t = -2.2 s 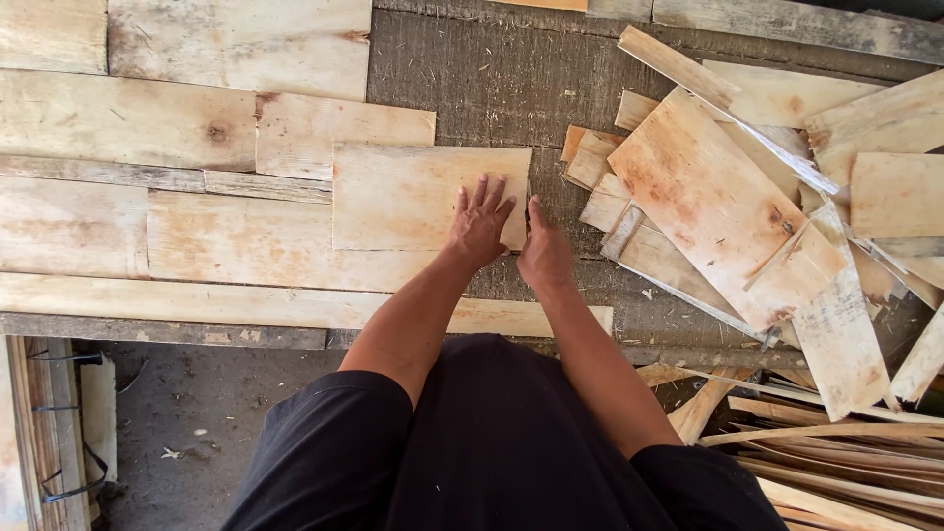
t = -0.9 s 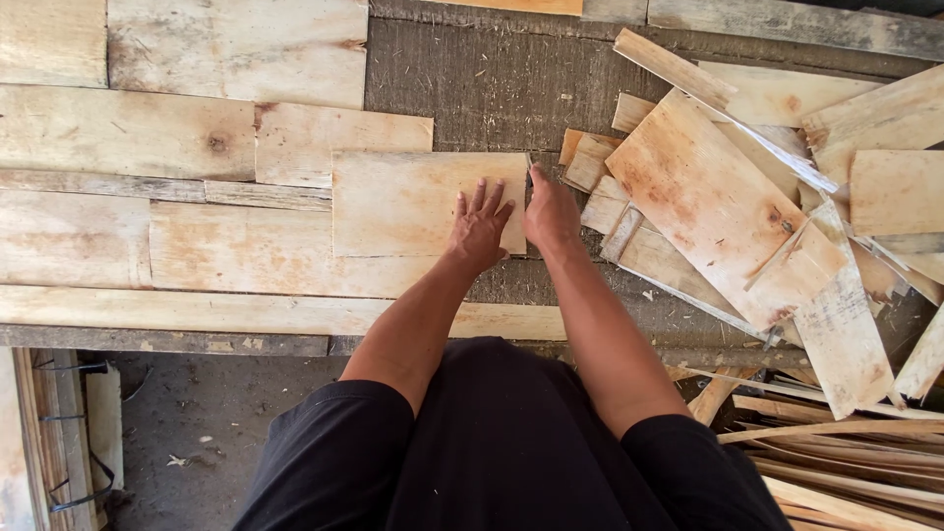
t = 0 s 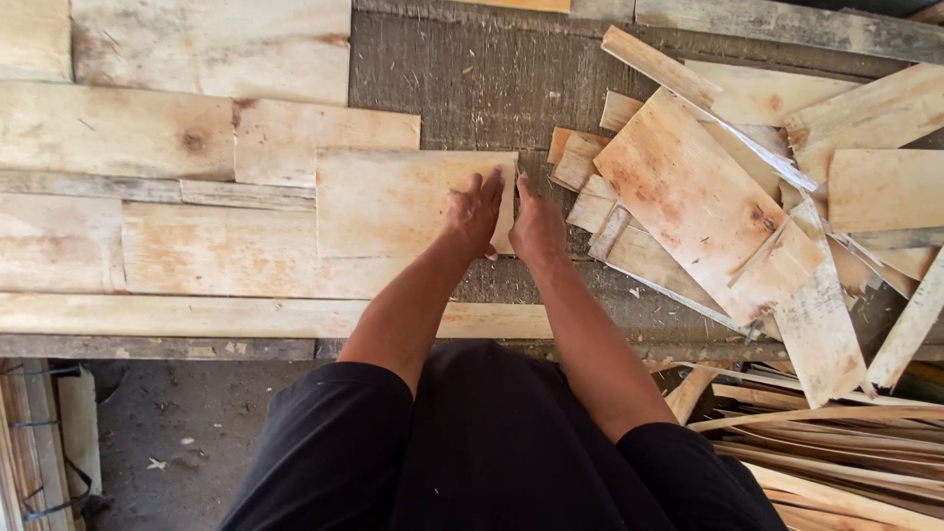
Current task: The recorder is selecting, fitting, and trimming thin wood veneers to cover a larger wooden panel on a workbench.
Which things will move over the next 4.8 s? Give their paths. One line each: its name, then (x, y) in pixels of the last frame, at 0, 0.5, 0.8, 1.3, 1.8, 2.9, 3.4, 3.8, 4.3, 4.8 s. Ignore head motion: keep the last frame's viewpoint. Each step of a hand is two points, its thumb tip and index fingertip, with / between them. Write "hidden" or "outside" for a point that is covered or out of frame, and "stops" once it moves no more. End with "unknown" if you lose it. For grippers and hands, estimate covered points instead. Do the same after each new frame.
red utility knife: (518, 192) (526, 206) (532, 215) (517, 184) (519, 178) (519, 188) (534, 221) (546, 247) (522, 256) (518, 258)
left hand: (492, 264)/(497, 178) (492, 262)/(498, 177) (492, 264)/(498, 179) (494, 265)/(498, 179) (493, 263)/(497, 181) (496, 262)/(497, 177) (493, 260)/(496, 175) (496, 259)/(498, 182) (488, 271)/(504, 249) (492, 275)/(510, 244)
right hand: (525, 219)/(524, 178) (524, 245)/(525, 205) (535, 240)/(535, 209) (523, 202)/(527, 170) (529, 207)/(527, 166) (526, 202)/(530, 174) (529, 228)/(527, 183) (545, 273)/(549, 236) (524, 288)/(535, 244) (516, 294)/(533, 245)

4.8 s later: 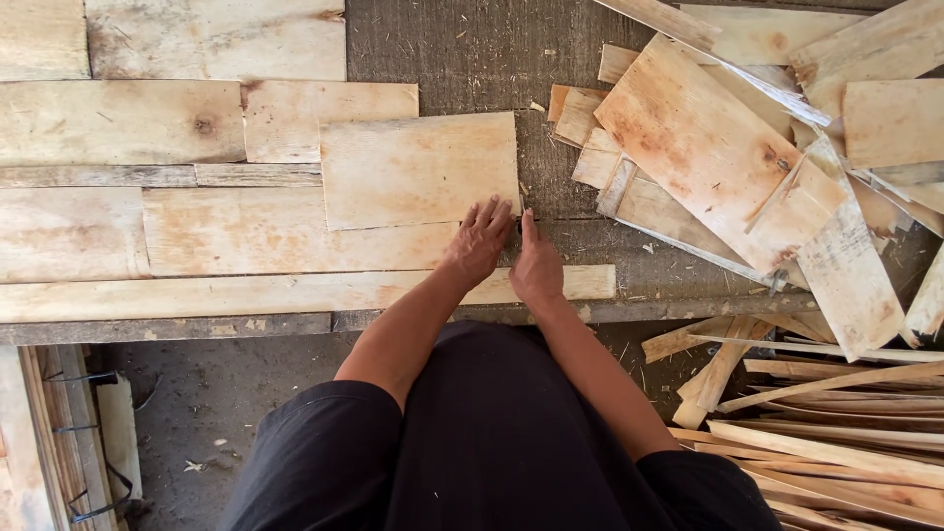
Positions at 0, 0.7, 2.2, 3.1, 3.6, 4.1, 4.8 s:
right hand: (521, 260)/(534, 209) (523, 265)/(532, 220) (528, 250)/(535, 212) (533, 255)/(532, 222) (525, 227)/(526, 193) stops

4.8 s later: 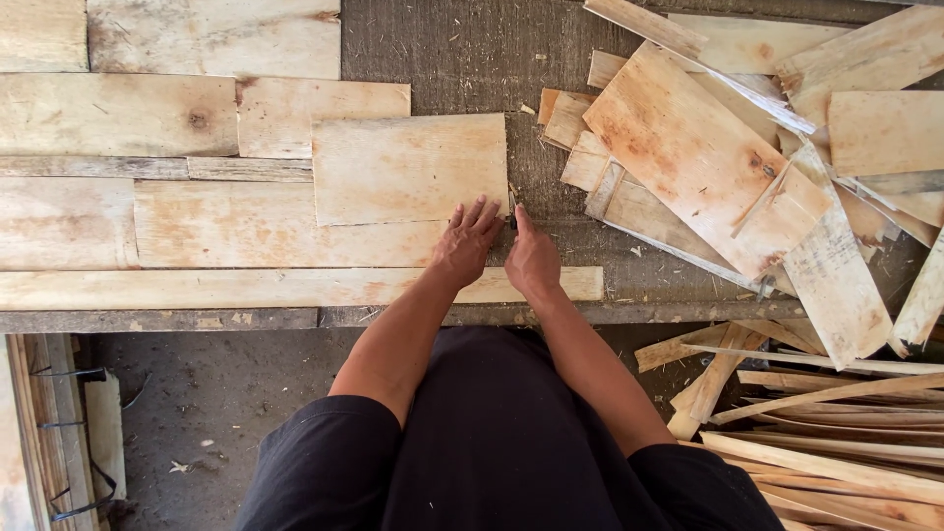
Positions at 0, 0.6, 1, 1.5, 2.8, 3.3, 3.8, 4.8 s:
red utility knife: (513, 218) (514, 207) (531, 210) (553, 213) (611, 227) (593, 216) (593, 216) hidden
pale rectangular veneer sheet: (410, 170) (410, 170) (410, 170) (410, 170) (438, 186) (298, 187) (260, 211) (260, 211)
left hand: (480, 245)/(501, 215) (482, 246)/(501, 216) (478, 244)/(502, 215) (488, 238)/(502, 209) (339, 229)/(333, 223) (206, 212)/(203, 226) (194, 146)/(153, 131) (233, 112)/(170, 69)
right hand: (517, 237)/(523, 200) (517, 237)/(522, 200) (527, 263)/(524, 218) (551, 225)/(558, 212) (547, 186)/(549, 171) (432, 211)/(433, 205) (367, 105)/(370, 107) (354, 63)/(360, 73)

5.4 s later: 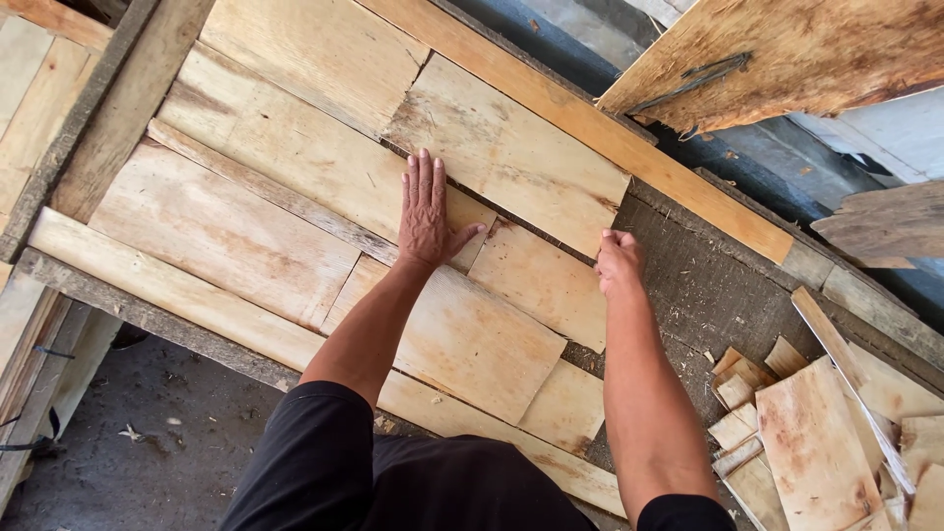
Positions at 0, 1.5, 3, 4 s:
pale rectangular veneer sheet: (472, 344) (479, 355) (530, 191) (520, 175)
pale veneer sheet with gray stains: (507, 155) (719, 443) stops
left hand: (486, 227)/(434, 157) (382, 331)/(378, 313) (423, 165)/(420, 161) (421, 147)/(420, 145)
right hand: (603, 229)/(601, 237) outside (609, 243)/(618, 234) (593, 231)/(606, 227)

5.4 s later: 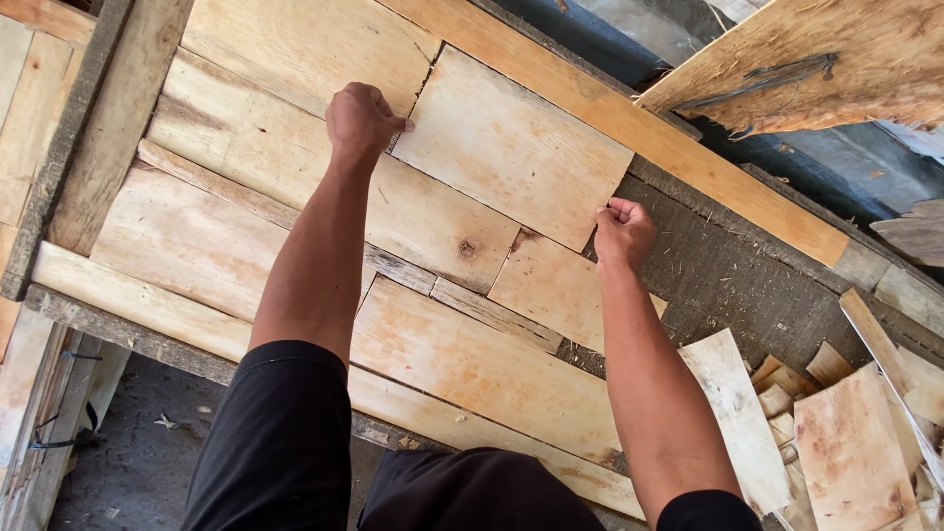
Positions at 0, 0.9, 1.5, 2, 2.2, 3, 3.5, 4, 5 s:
pale rectangular veneer sheet: (512, 148) (508, 145) (530, 116) stops
pale veneer sheet with gray stains: (737, 419) (737, 419) (707, 403) (687, 403) (688, 396) (730, 420) (731, 288) (695, 214) (708, 435)
left hand: (411, 128)/(387, 127) (402, 120)/(381, 126) (458, 263)/(446, 267) (590, 404)/(585, 385) (596, 413)/(591, 390) (602, 406)/(595, 385) (588, 235)/(590, 221) (560, 187)/(559, 174) (632, 422)/(628, 412)
right hand: (598, 207)/(610, 202) (610, 224)/(625, 214) (701, 418)/(758, 402) (700, 485)/(738, 499) (701, 482)/(723, 487) (767, 506)/(772, 508) (771, 344)/(774, 340) (738, 266)/(737, 261) (764, 506)/(765, 500)

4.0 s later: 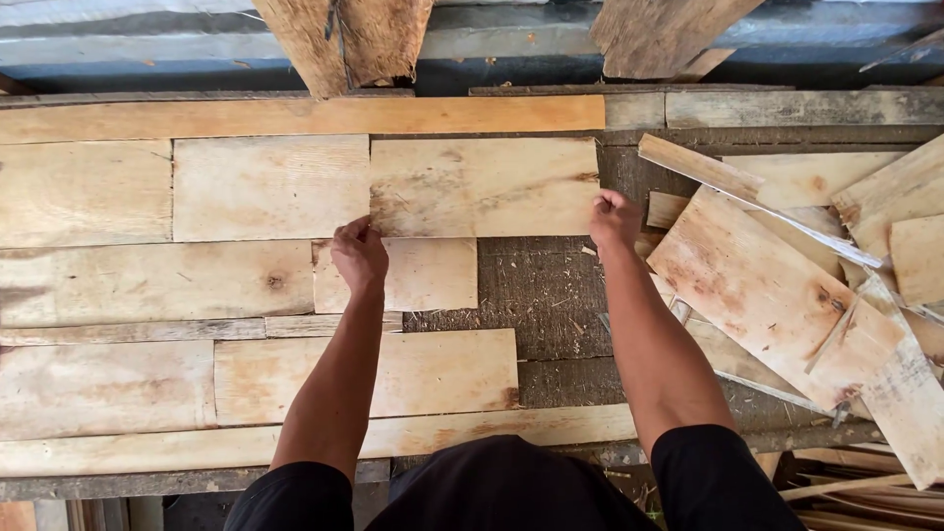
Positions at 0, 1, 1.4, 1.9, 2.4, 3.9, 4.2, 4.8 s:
pale veneer sheet with gray stains: (484, 186) (692, 363) (863, 301) (929, 341) outside (929, 346) (939, 359) (910, 310)
orange-stained veneer sheet with a knot: (770, 296) (770, 296) (770, 296) (813, 323) (805, 369) (658, 397) (656, 375) (681, 358)
left hand: (373, 228)/(369, 219) (575, 391)/(571, 383) (618, 309)/(606, 290) (647, 276)/(627, 241) (621, 336)/(624, 335) (498, 362)/(505, 355) (504, 356)/(510, 347) (551, 337)/(558, 329)
right hand: (598, 198)/(597, 195) (809, 412)/(807, 405) (859, 432)/(862, 419) (871, 419)/(875, 405) (885, 416)/(893, 412) (873, 403)/(845, 390) (872, 412)/(859, 397) (888, 389)/(897, 383)

